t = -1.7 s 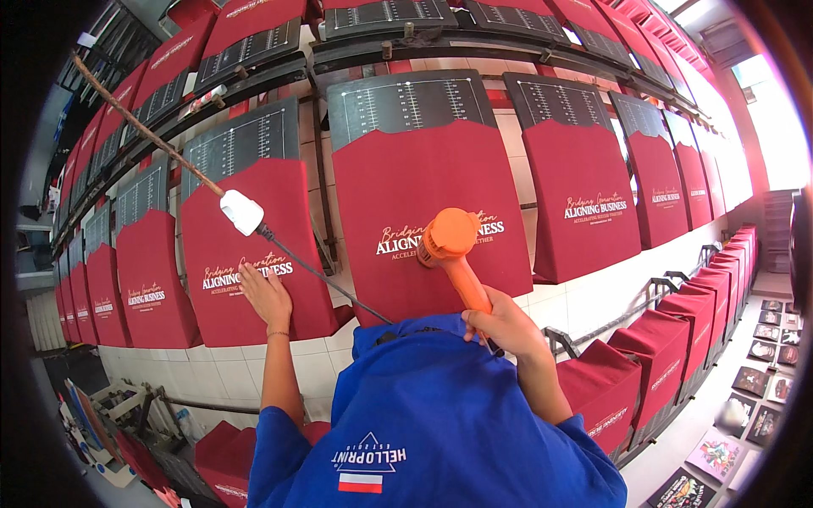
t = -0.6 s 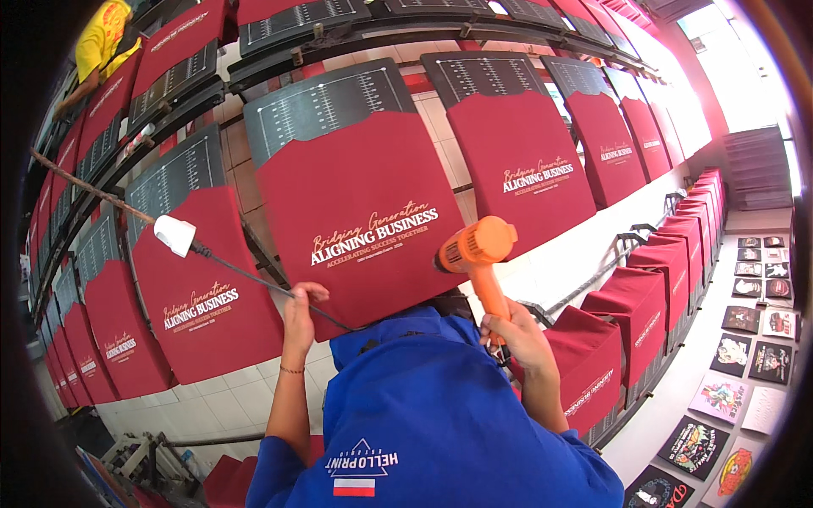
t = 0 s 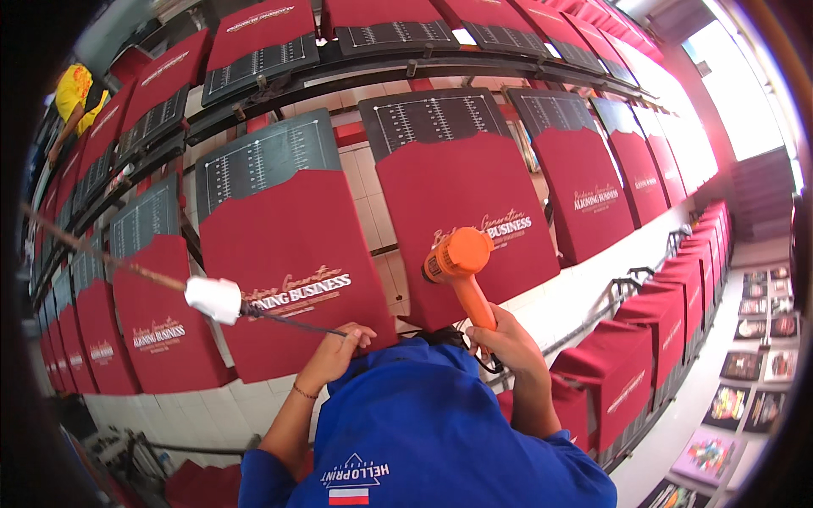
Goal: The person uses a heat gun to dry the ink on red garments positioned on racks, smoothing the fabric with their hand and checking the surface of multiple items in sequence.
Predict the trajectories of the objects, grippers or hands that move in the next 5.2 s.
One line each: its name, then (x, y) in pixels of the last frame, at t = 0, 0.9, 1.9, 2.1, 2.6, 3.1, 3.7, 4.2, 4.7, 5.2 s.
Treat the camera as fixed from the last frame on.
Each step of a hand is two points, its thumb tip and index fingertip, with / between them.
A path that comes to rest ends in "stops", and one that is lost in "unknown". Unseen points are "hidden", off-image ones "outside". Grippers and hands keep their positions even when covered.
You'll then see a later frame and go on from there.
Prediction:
orange heat gun: (462, 269) (467, 229) (457, 234) (459, 228) (465, 227) (476, 225) (487, 222) (494, 221) (502, 219) (510, 216)
power cord with white socket: (213, 300) (241, 276) (250, 264) (242, 267) stops
left hand: (358, 328)/(373, 337) (317, 342)/(303, 340) (316, 322)/(299, 330) stops
right hand: (467, 330)/(466, 318) (502, 264)/(493, 262) (495, 269)/(486, 262) (496, 264)/(487, 258) (503, 264)/(493, 256) (514, 259)/(505, 253) (522, 259)/(513, 253) (530, 257)/(520, 251) (535, 256)/(526, 249) (539, 255)/(529, 246)

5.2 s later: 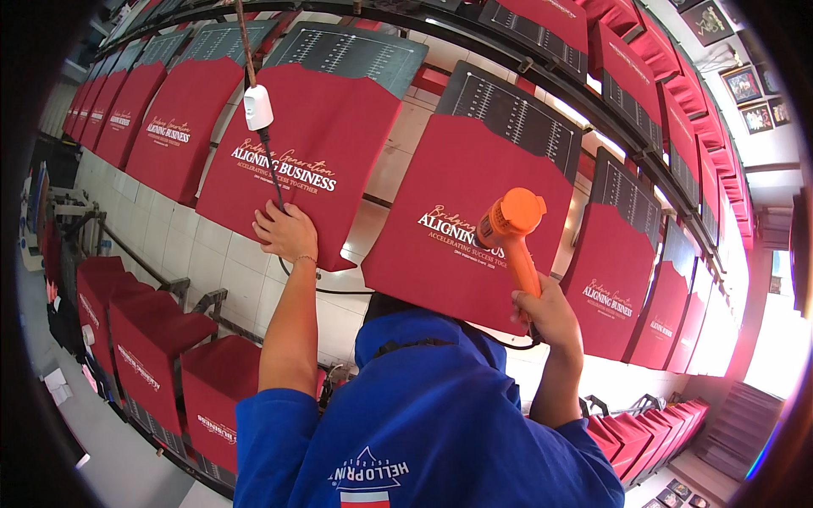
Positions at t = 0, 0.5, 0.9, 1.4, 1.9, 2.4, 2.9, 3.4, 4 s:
orange heat gun: (513, 236) (524, 243) (525, 247) (542, 253) (550, 261) (558, 268) (563, 271) (570, 274) (571, 279)
power cord with white socket: (258, 108) (256, 108) (251, 111) (425, 133) (361, 106) stops
left hand: (286, 206)/(267, 203) (285, 206)/(268, 203) (294, 223)/(297, 223) (418, 290)/(428, 295) (406, 265)/(416, 263) (442, 211)/(447, 184) (446, 241)/(454, 207) (460, 213)/(462, 181) (438, 240)/(445, 206)
right hand: (513, 293)/(511, 279) (523, 298)/(521, 285) (524, 303)/(522, 296) (532, 306)/(530, 302) (533, 309)/(531, 307) (534, 311)/(530, 309) (538, 308)/(535, 306) (544, 310)/(541, 310) (546, 313)/(543, 313)

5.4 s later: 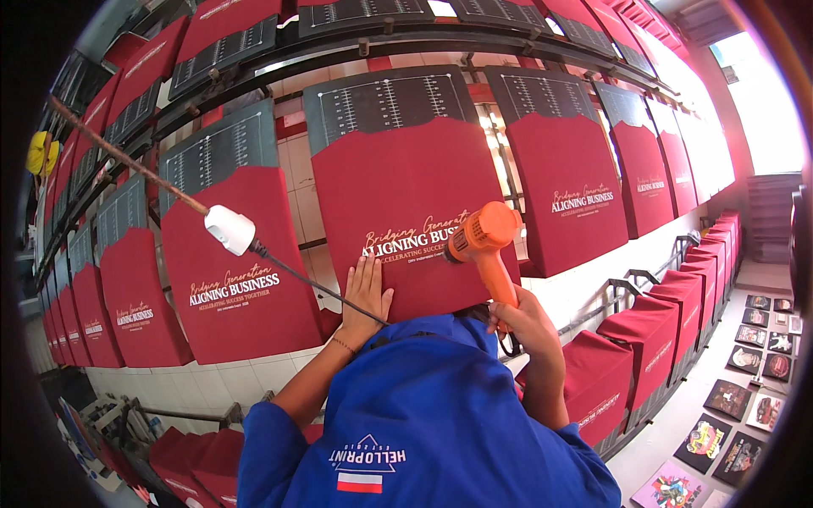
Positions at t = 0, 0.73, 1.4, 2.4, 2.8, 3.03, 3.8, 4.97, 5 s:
orange heat gun: (488, 250) (460, 252) (435, 258) (590, 219) (622, 201) (610, 189) (594, 196) (597, 190) (597, 190)
power cord with white socket: (230, 230) (230, 230) (230, 230) (594, 193) (641, 221) (555, 190) (454, 147) (427, 161) (429, 159)
left hand: (390, 291)/(376, 260) (205, 289)/(188, 298) (260, 289)/(244, 287) (570, 250)/(564, 263) (612, 261)/(608, 273) (543, 261)/(544, 268) (468, 264)/(464, 272) stops
right hand: (490, 305)/(487, 298) (469, 309)/(467, 303) (451, 314)/(451, 307) (603, 261)/(596, 257) (634, 238)/(629, 237) (627, 224)/(621, 223) (617, 228)/(606, 223) stops

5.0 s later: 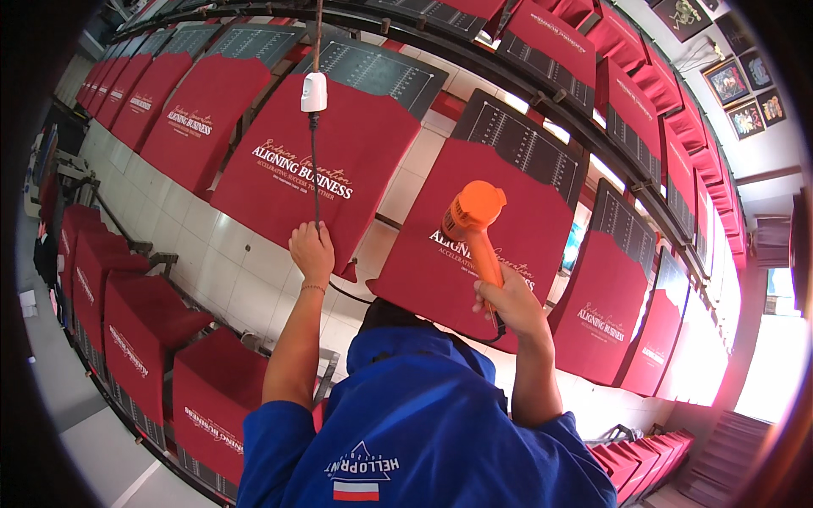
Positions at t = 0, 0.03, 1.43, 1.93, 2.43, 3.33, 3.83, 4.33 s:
orange heat gun: (476, 229) (478, 229) (504, 248) (510, 252) (517, 256) (532, 265) (541, 272) (542, 277)
power cord with white socket: (314, 93) (317, 93) (314, 94) (331, 96) (331, 95) (476, 139) (465, 120) (476, 103)
left hand: (322, 224)/(318, 230) (322, 224)/(318, 230) (320, 224)/(317, 231) (320, 224)/(316, 230) (319, 224)/(315, 228) (398, 293)/(403, 299) (400, 284)/(408, 284) (437, 233)/(444, 211)
right hand: (477, 285)/(474, 274) (477, 284)/(474, 273) (502, 301)/(500, 293) (508, 303)/(506, 297) (513, 308)/(512, 301) (520, 315)/(517, 313) stops

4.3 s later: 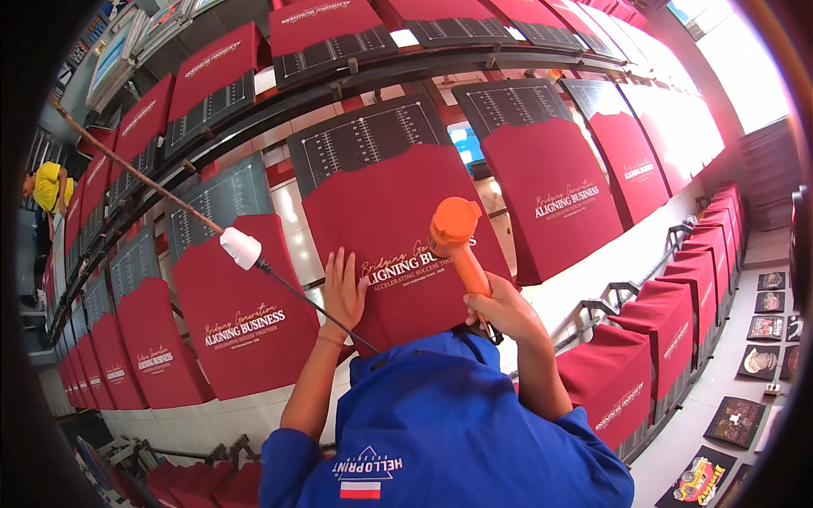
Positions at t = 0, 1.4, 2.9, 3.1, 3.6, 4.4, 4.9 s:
orange heat gun: (457, 244) (484, 231) (496, 231) (498, 233) (480, 243) (471, 264) (449, 272)
left hand: (361, 277)/(350, 256) (390, 279)/(376, 249) (387, 253)/(370, 227) (397, 283)/(382, 253) unknown
right hand: (468, 297)/(468, 295) (484, 283)/(483, 281) (496, 279)/(494, 278) (499, 281)/(498, 281) (486, 293)/(484, 291) (475, 316)/(472, 312) (461, 323)/(461, 321)

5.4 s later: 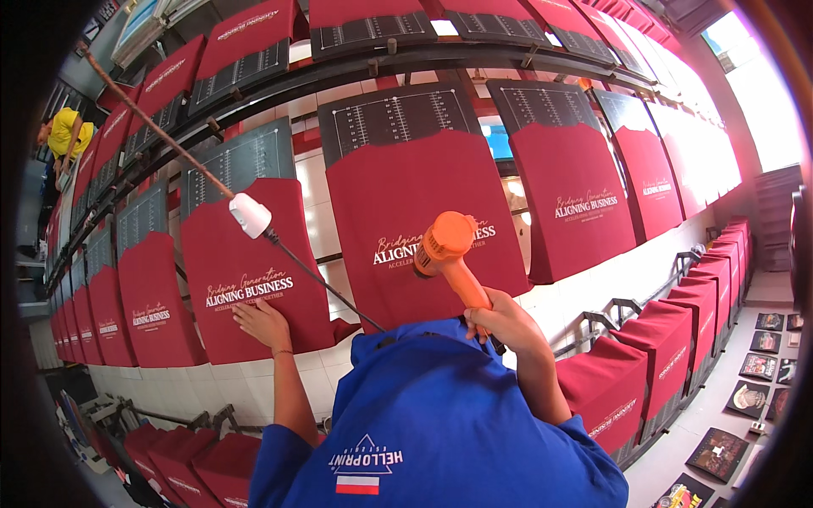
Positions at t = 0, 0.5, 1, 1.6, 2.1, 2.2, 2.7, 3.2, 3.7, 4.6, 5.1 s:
orange heat gun: (451, 258) (440, 251) (545, 222) (608, 198) (595, 195) (594, 196) (590, 197) (593, 192) (598, 191) (607, 192) (609, 191)
power cord with white socket: (250, 215) (241, 223) (430, 202) (638, 201) (505, 184) (511, 172) (498, 187) (502, 178) (509, 168) (504, 184) (508, 178)
left hand: (258, 299)/(237, 303) (289, 289)/(302, 276) (420, 279)/(434, 288) (570, 263)/(573, 271) (474, 267)/(470, 274) stops
right hand: (465, 311)/(463, 309) (458, 308)/(457, 302) (564, 271)/(558, 264) (630, 231)/(624, 228) (620, 225)/(614, 222) (620, 226)/(613, 223) (617, 226)/(608, 223) (619, 222)/(611, 219) (624, 222)/(616, 218) (631, 221)/(624, 218) (633, 221)/(626, 217)

